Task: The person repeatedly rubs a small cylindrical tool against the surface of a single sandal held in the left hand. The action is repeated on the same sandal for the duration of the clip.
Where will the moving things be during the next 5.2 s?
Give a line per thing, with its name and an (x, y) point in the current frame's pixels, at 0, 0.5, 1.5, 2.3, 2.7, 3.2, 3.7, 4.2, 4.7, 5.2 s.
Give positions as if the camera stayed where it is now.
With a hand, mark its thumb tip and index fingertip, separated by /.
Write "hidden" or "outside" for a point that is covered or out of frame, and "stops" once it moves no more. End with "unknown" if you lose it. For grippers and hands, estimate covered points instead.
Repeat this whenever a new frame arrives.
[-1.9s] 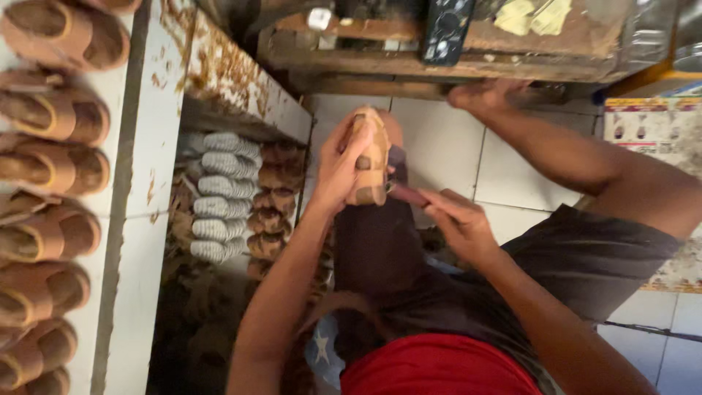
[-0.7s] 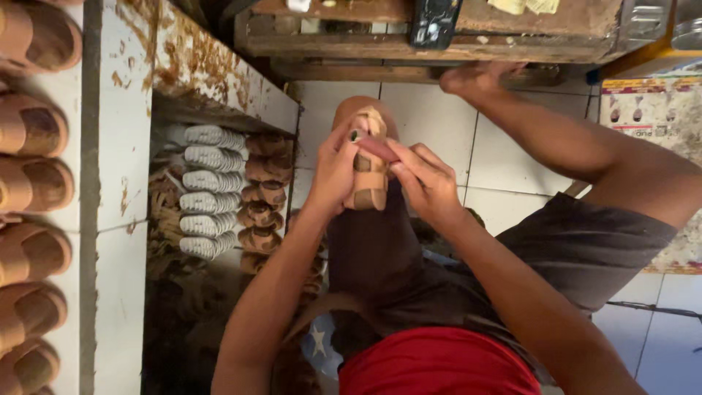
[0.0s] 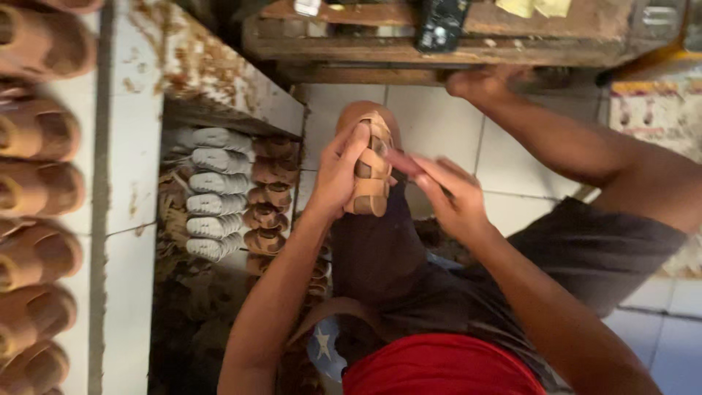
reddish cylindrical tube tool: (400, 161) (374, 154) (421, 158) (392, 170) (407, 165) (400, 161) (393, 160) (407, 168) (426, 160) (389, 177)
tan strapped sandal: (371, 165) (369, 168) (373, 178) (376, 184) (375, 153) (380, 156) (385, 155) (377, 153) (372, 160) (383, 173)
left hand: (360, 133)/(378, 131) (356, 140)/(368, 129) (397, 182)/(399, 144) (400, 189)/(400, 153) (396, 182)/(389, 127) (397, 181)/(397, 131) (399, 186)/(400, 132) (393, 178)/(394, 127) (395, 179)/(384, 120) (396, 191)/(398, 143)
right hand: (410, 177)/(404, 155) (401, 180)/(396, 158) (436, 166)/(428, 142) (418, 175)/(411, 154) (431, 173)/(422, 151) (424, 174)/(416, 153) (420, 173)/(412, 151) (425, 177)/(420, 153) (433, 170)/(427, 146) (419, 186)/(414, 164)

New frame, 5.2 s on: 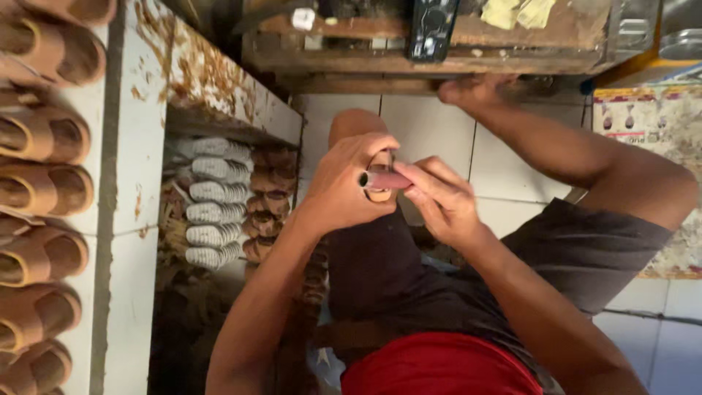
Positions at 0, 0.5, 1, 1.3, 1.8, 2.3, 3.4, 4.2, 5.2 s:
reddish cylindrical tube tool: (385, 180) (406, 178) (436, 157) (461, 129) (392, 193) (394, 209) (437, 179) (378, 188) (393, 174)
tan strapped sandal: (380, 176) (370, 179) (398, 197) (437, 198) (363, 176) (373, 176) (362, 165) (360, 156) (367, 165)
left hand: (392, 193)/(392, 146) (386, 194)/(389, 149) (412, 215)/(420, 161) (432, 174)/(378, 120) (348, 148)/(362, 146) (359, 148)/(367, 146) (342, 142)/(348, 119) (354, 133)/(339, 115) (362, 140)/(353, 116)
right hand: (414, 188)/(409, 167) (419, 191)/(413, 167) (433, 184)/(428, 163) (437, 162)/(442, 140) (414, 201)/(405, 179) (422, 210)/(417, 192) (454, 192)/(449, 171) (410, 192)/(400, 175) (415, 182)/(407, 161)

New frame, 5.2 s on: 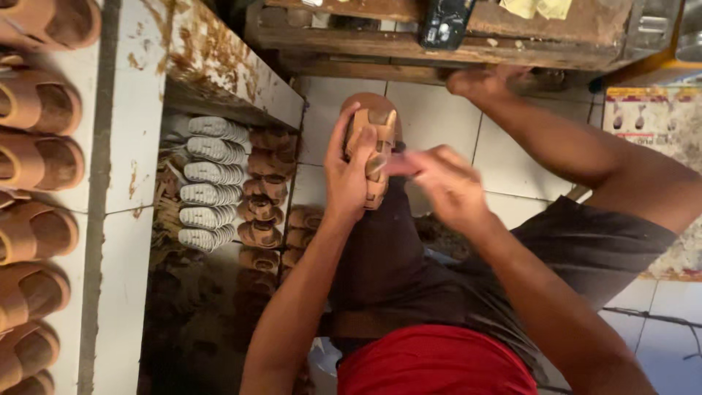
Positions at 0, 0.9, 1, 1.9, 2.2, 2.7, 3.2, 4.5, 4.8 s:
reddish cylindrical tube tool: (398, 165) (386, 149) (412, 149) (404, 149) (437, 153) (462, 218) (501, 176) (554, 219) (493, 184)
tan strapped sandal: (372, 154) (371, 162) (366, 155) (371, 166) (374, 169) (377, 191) (286, 212) (258, 257) (258, 257)
tan strapped sandal: (305, 217) (305, 217) (305, 217) (305, 217) (305, 217) (305, 217) hidden (311, 221) (303, 159)
left hand: (369, 127)/(360, 102) (369, 142)/(355, 107) (364, 137)/(354, 108) (368, 143)/(359, 113) (369, 150)/(366, 114) (316, 178)/(343, 144) (292, 219)/(297, 208) (320, 212)/(321, 209) (287, 154)/(301, 133)
right hand: (421, 173)/(414, 152) (418, 167)/(414, 144) (423, 163)/(417, 145) (429, 164)/(424, 142) (446, 169)/(434, 152) (419, 223)/(434, 176) (461, 163)/(461, 148) (527, 225)/(527, 212) (482, 204)/(475, 195)

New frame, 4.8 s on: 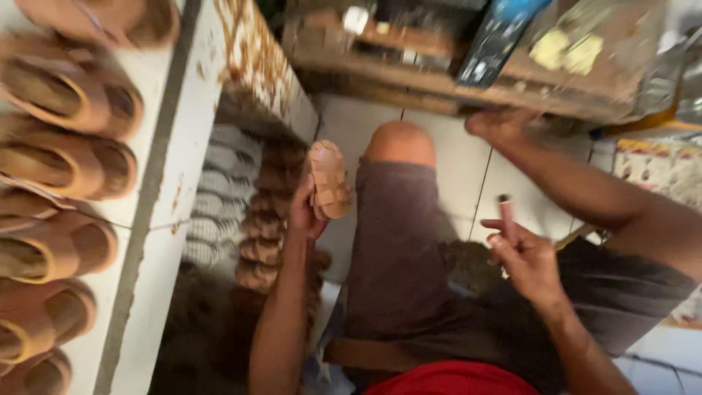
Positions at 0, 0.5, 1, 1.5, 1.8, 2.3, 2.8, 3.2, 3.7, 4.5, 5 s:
reddish cylindrical tube tool: (508, 219) (431, 207) (405, 211) (424, 203) (410, 199) (427, 218) (439, 196) (438, 195) (441, 182) (440, 199) (412, 185)
tan strapped sandal: (329, 180) (401, 175) (409, 175) (407, 179) (411, 180) (407, 179) (409, 181) (414, 183) (410, 183) (400, 181) (406, 198)
left hand: (310, 173)/(323, 152) (401, 153)/(391, 129) (410, 148)/(406, 134) (409, 153)/(404, 138) (409, 155)/(409, 137) (399, 154)/(401, 144) (395, 149)/(410, 153) (406, 151)/(409, 142) (393, 155)/(407, 164) (378, 152)/(397, 154) (421, 210)/(419, 151)
right hand: (497, 239)/(489, 229) (449, 223)/(447, 199) (446, 219)/(441, 197) (448, 219)/(444, 196) (445, 221)/(445, 198) (445, 227)/(442, 204) (451, 205)/(450, 182) (451, 206)/(453, 182) (448, 200)/(447, 176) (456, 213)/(454, 206) (442, 205)/(440, 180)

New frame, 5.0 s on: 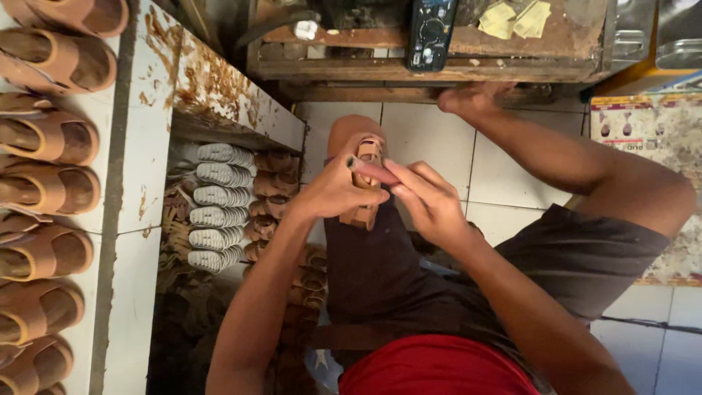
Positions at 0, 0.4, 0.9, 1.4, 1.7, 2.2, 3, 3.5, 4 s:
reddish cylindrical tube tool: (373, 171) (380, 170) (388, 172) (406, 171) (389, 177) (391, 163) (394, 167) (414, 171) (381, 181)
tan strapped sandal: (364, 183) (369, 186) (368, 184) (365, 181) (364, 181) (366, 156) (363, 159) (367, 172) (374, 183)
left hand: (385, 194)/(379, 138) (389, 197)/(382, 138) (387, 197)/(381, 140) (382, 198)/(381, 147) (383, 191)/(373, 134) (386, 181)/(379, 121) (382, 187)/(376, 132) (387, 186)/(376, 134) (387, 198)/(385, 154)
right hand: (405, 186)/(397, 163) (416, 180)/(408, 159) (411, 187)/(405, 164) (413, 184)/(407, 161) (403, 188)/(394, 166) (407, 171)/(401, 150) (410, 175)/(402, 155) (420, 180)/(411, 159) (415, 187)/(408, 166)

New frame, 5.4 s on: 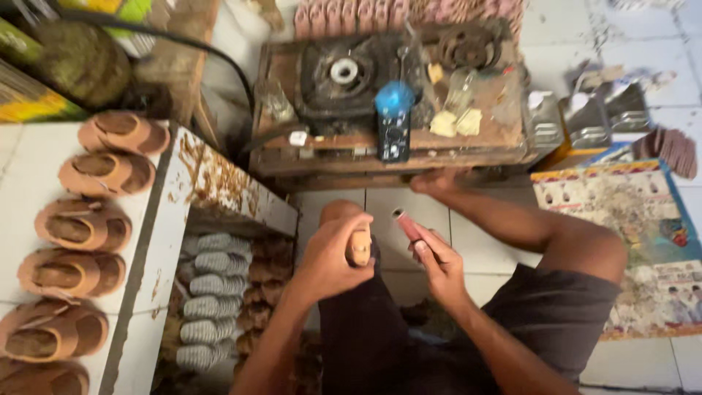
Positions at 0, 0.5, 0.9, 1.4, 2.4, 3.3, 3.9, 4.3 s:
reddish cylindrical tube tool: (408, 226) (402, 196) (405, 228) (380, 269) (399, 275) (409, 246) (397, 254) (398, 254)
tan strapped sandal: (360, 246) (387, 255) (344, 243) (354, 243) (362, 250) (340, 249) (350, 242) (351, 243)
left hand: (374, 259)/(370, 216) (374, 243)/(346, 218) (331, 234)/(349, 224) (338, 221)/(349, 218) (347, 226)/(357, 229) (319, 231)/(343, 221) (346, 222)/(329, 213) (346, 221)/(329, 211)
right hand: (413, 245)/(408, 225) (400, 227)/(394, 212) (414, 249)/(408, 227) (406, 271)/(396, 252) (415, 272)/(406, 254) (424, 261)/(414, 242) (407, 262)/(395, 244) (407, 261)/(394, 246)

